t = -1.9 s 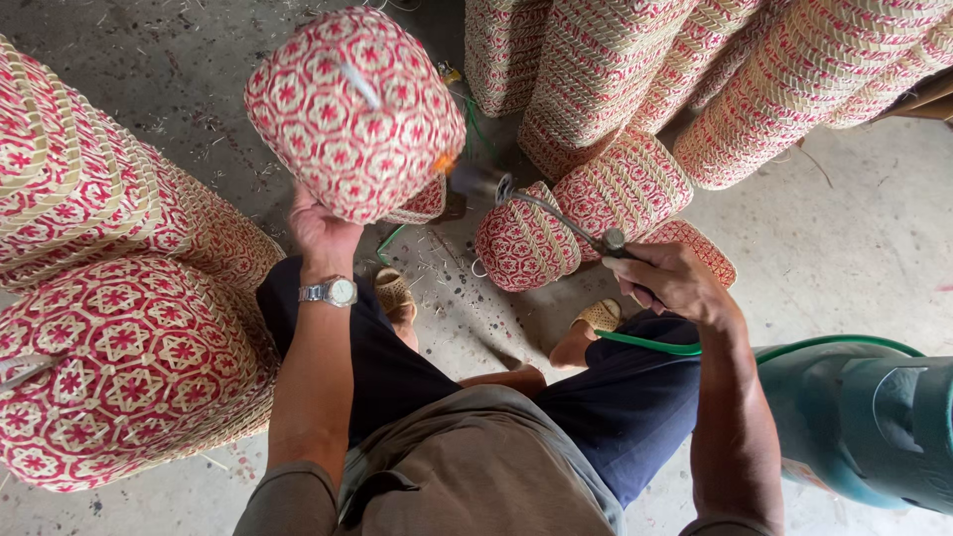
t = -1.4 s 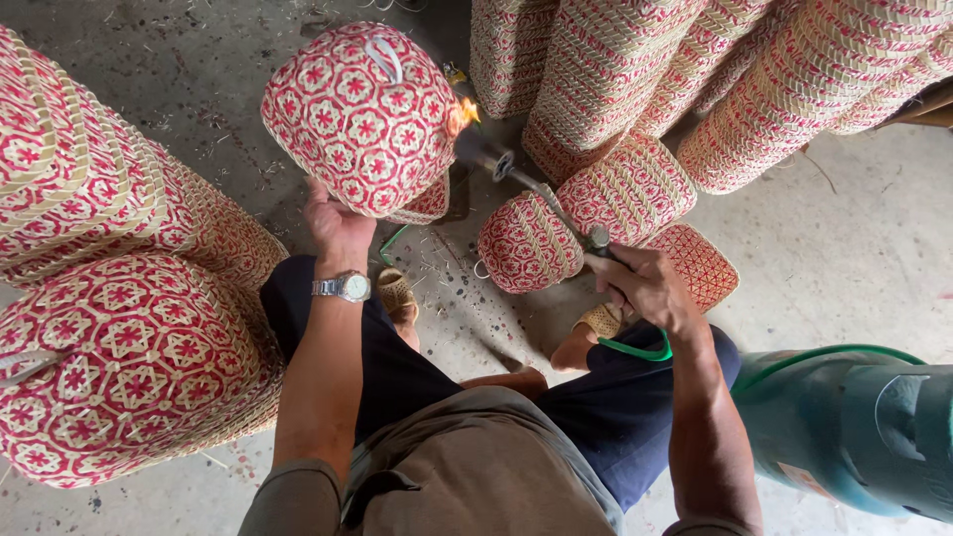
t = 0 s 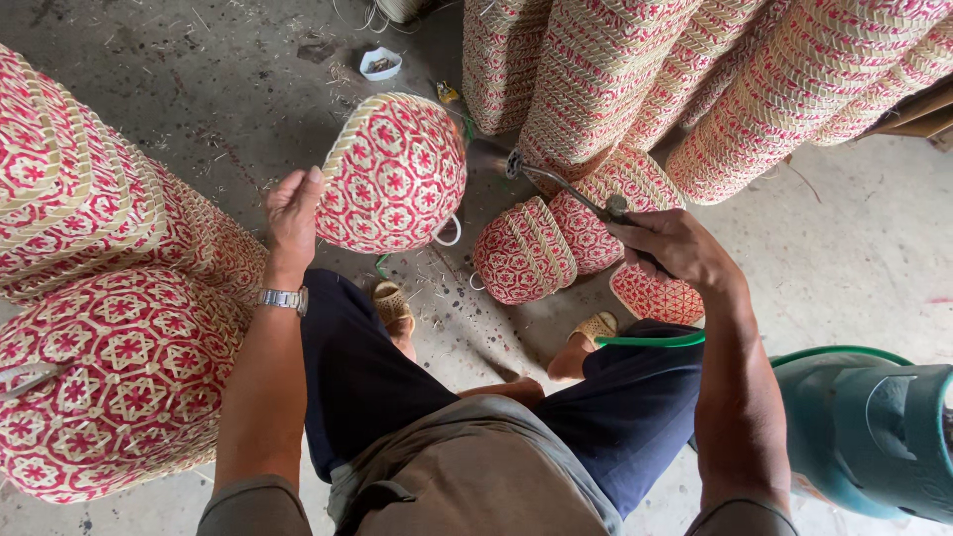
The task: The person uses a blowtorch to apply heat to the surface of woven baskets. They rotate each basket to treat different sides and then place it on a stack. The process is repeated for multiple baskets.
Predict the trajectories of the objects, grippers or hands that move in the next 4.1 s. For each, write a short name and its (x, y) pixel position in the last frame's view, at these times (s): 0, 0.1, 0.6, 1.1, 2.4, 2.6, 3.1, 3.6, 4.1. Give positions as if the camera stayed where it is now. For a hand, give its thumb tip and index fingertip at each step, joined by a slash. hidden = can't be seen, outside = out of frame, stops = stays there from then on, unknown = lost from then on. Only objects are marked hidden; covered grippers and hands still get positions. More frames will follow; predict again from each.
gas blowtorch: (569, 188) (569, 179) (534, 215) (568, 220) (546, 180) (546, 176) (532, 181) (532, 183) (523, 184)
red-patterned woven basket: (389, 173) (391, 177) (401, 170) (376, 141) (53, 334) (88, 328) (99, 345) (94, 338) (118, 336)
green gas hose: (658, 341) (658, 332) (655, 336) (656, 341) (625, 339) (623, 340) (613, 339) (613, 338) (600, 330)
left hand: (315, 176)/(328, 191) (328, 175)/(336, 197) (347, 171)/(356, 184) (304, 174)/(332, 157) outside outside (34, 370)/outside outside (23, 358)/(11, 350)
right hand: (614, 225)/(623, 252) (613, 218)/(619, 243) (597, 246)/(593, 244) (610, 256)/(606, 266) (581, 234)/(586, 257) (580, 234)/(585, 254) (567, 235)/(573, 255) (567, 238)/(574, 258) (556, 239)/(563, 255)

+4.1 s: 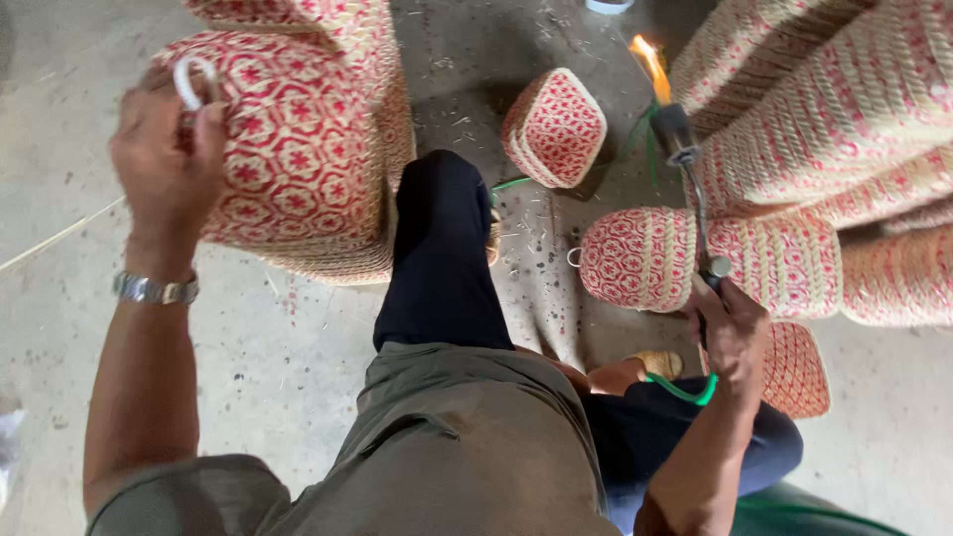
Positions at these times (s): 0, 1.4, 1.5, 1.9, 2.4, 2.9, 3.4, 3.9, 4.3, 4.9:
gas blowtorch: (700, 216) (698, 187) (695, 186) (724, 177) (826, 255) (800, 283) (868, 276) (843, 310) (834, 291) (812, 278)
red-patterned woven basket: (276, 137) (320, 148) stops
red-patterned woven basket: (561, 128) (531, 142) (526, 135) (616, 142) (751, 210) (710, 228) (739, 249) (766, 164) (695, 53) (662, 78)
red-patterned woven basket: (517, 132) (484, 129) (475, 125) (638, 166) (782, 241) (756, 262) (741, 293) (673, 348) (641, 356) (641, 356)
green gas hose: (685, 395) (847, 388) (843, 393) (838, 436) (900, 498) (885, 508) (905, 510) (903, 523) (758, 449) (770, 453)
left hand: (214, 111)/(207, 98) (508, 186)/(504, 186) (511, 187)/(509, 181) (601, 153)/(596, 166) (734, 264)/(735, 267) (724, 292)/(705, 299) (693, 293)/(696, 284) (690, 153)/(671, 164) (618, 22)/(601, 50) outside/(566, 37)
right hand: (698, 287)/(692, 304) (680, 238)/(687, 253) (681, 237)/(686, 252) (686, 232)/(692, 247) (734, 283)/(767, 310) (733, 304)/(740, 331) (770, 298)/(772, 329) (784, 351)/(774, 361) (814, 357)/(809, 352) (807, 352)/(800, 357)

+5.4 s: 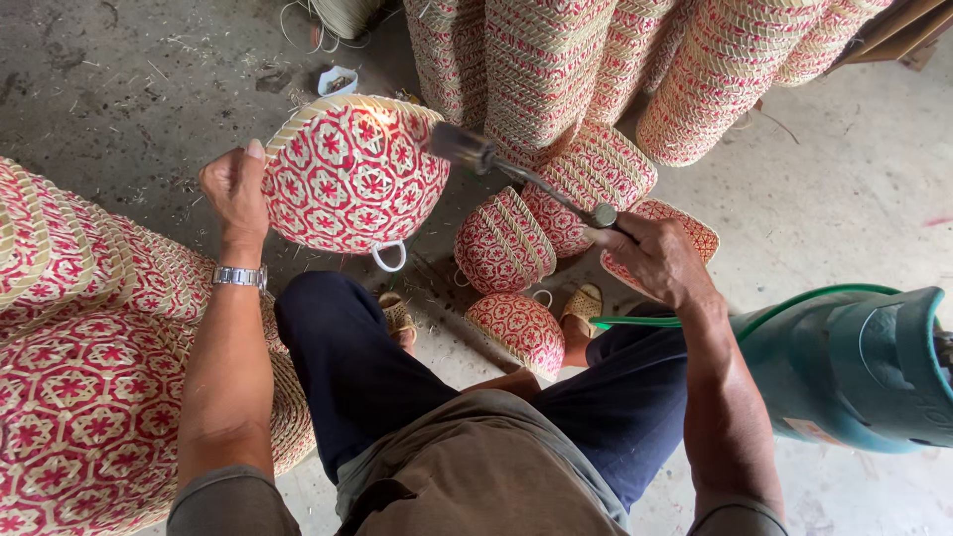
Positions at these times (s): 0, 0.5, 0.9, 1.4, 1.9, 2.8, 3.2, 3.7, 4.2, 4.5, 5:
gas blowtorch: (545, 188) (559, 195) (553, 203) (510, 238) (528, 205) (539, 183) (518, 171) (523, 182) (499, 223) (520, 209) (536, 173)
red-patterned woven basket: (354, 174) (326, 161) (317, 126) (333, 121) (343, 119) (373, 167) (395, 160) (393, 158) (355, 149) (356, 150) (373, 155)
green gas hose: (640, 322) (647, 333) (642, 329) (612, 331) (622, 339) (637, 333) (625, 316) (617, 319) (595, 330) (607, 334) (626, 327)
left hand: (254, 144)/(253, 184) (224, 174)/(259, 146) (246, 178)/(287, 146) (278, 173)/(311, 142) (273, 185)/(298, 157) (295, 183)/(314, 199) (346, 197)/(365, 198) (373, 199)/(387, 185) (347, 184)/(354, 169) (336, 187)/(343, 174) (305, 190)/(321, 180)
right hand: (597, 238)/(599, 231) (611, 253)/(612, 252) (604, 257)/(616, 266) (562, 286)/(565, 267) (575, 263)/(581, 267) (591, 233)/(585, 226) (565, 219)/(570, 213) (556, 227)/(571, 222) (546, 271)/(557, 265) (553, 254)/(567, 255) (579, 216)/(590, 225)

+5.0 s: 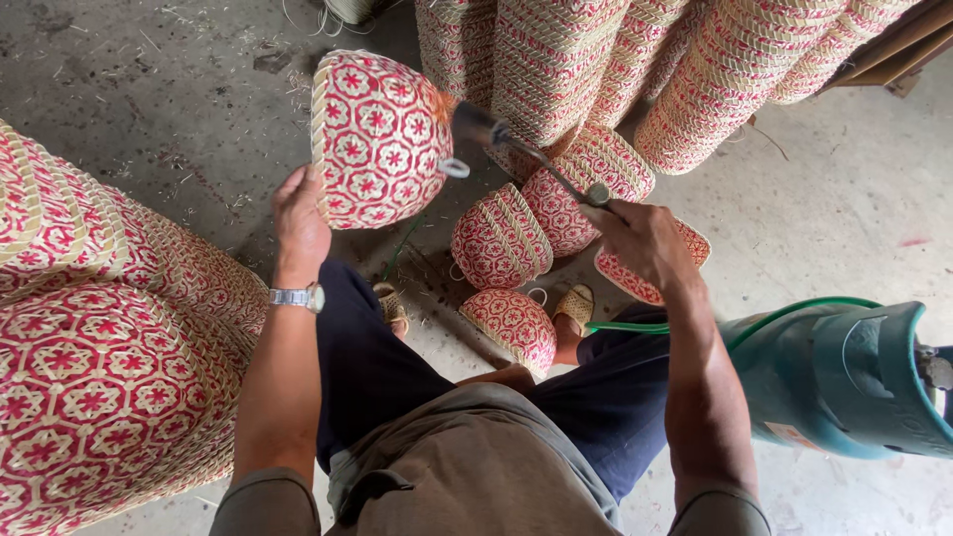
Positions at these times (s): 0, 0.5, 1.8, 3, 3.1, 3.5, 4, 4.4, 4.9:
gas blowtorch: (548, 168) (563, 180) (560, 159) (570, 118) (564, 122) (543, 148) (475, 222) (448, 220) (499, 187)
red-patterned woven basket: (381, 140) (350, 134) (385, 137) (481, 215) (492, 237) (486, 265) (455, 194) (435, 187) (423, 183)
green gas hose: (628, 326) (644, 330) (632, 330) (592, 295) (597, 296) (595, 309) (732, 328) (723, 318) (734, 327)
left hand: (311, 171)/(326, 162) (264, 172)/(283, 151) (406, 226)/(417, 211) (483, 251)/(460, 216) (436, 219)/(401, 186) (423, 260)/(424, 259) (397, 239)/(399, 225) (394, 238)/(393, 225) (390, 233)/(383, 217)
right hand: (589, 213)/(598, 224) (609, 227)/(610, 247) (589, 208)/(599, 224) (562, 202)/(580, 221) (566, 206)/(585, 225) (553, 218)/(575, 218) (511, 278)/(511, 263) (495, 273)/(501, 262) (523, 242)/(536, 249)

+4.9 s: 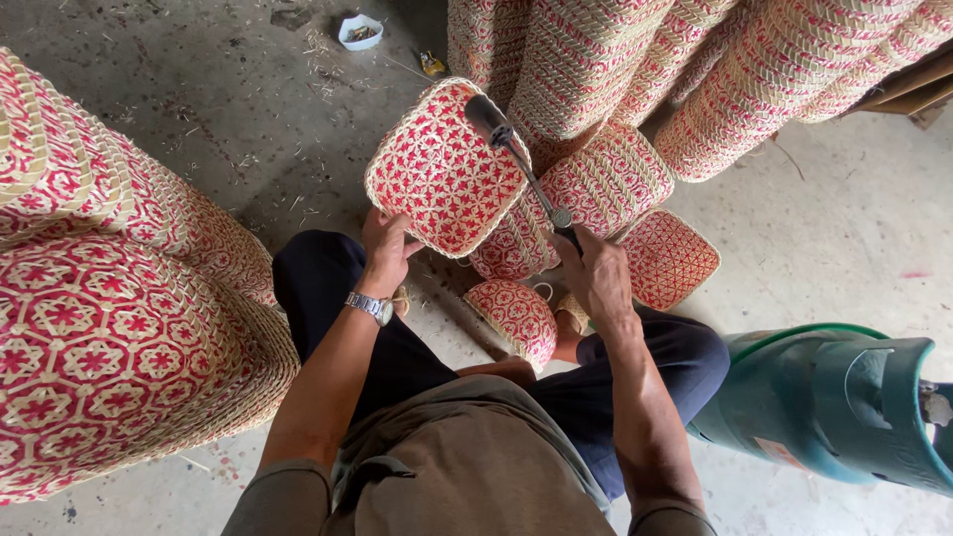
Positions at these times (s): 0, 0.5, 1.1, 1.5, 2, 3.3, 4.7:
gas blowtorch: (530, 179) (521, 197) (493, 218) (504, 208) (510, 201) (552, 194) (581, 189)
red-patterned woven basket: (447, 167) (439, 143) (445, 127) (417, 112) (409, 116) (418, 133) (392, 153)
green gas hose: (759, 344) (761, 344) (754, 338) (750, 338) (750, 338) (616, 330) (634, 350)
left hand: (409, 215)/(402, 198) (407, 211)/(395, 193) (412, 203)/(394, 184) (394, 194)/(366, 171) (394, 202)/(358, 178) (363, 163)/(362, 161) (318, 105)/(320, 109)
right hand: (550, 238)/(560, 245) (542, 244)/(559, 251) (522, 258)/(539, 257) (532, 254)/(552, 259) (537, 255)/(553, 261) (578, 247)/(581, 239) (610, 243)/(613, 272)

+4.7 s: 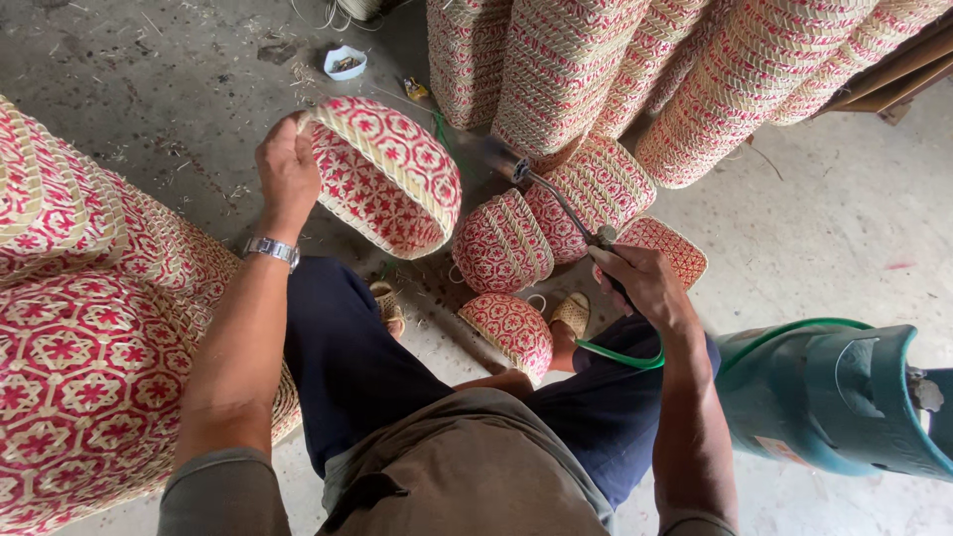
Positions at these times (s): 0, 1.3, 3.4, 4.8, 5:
gas blowtorch: (563, 203) (570, 196) (539, 188) (564, 191) (584, 193)
red-patterned woven basket: (381, 176) outside (8, 441) (146, 321) (146, 321)
red-patterned woven basket: (506, 333) (506, 333) (506, 333) (483, 275) (449, 236)
green gas hose: (622, 357) (621, 361) (593, 337) (616, 329) (618, 337)
left hand: (308, 132)/(310, 136) outside (24, 460)/outside (454, 282)/(461, 280) (418, 241)/(417, 236)
right hand: (594, 254)/(598, 282) (590, 246)/(591, 267) (561, 245)/(567, 269) (583, 247)/(588, 265) (593, 244)/(596, 264)

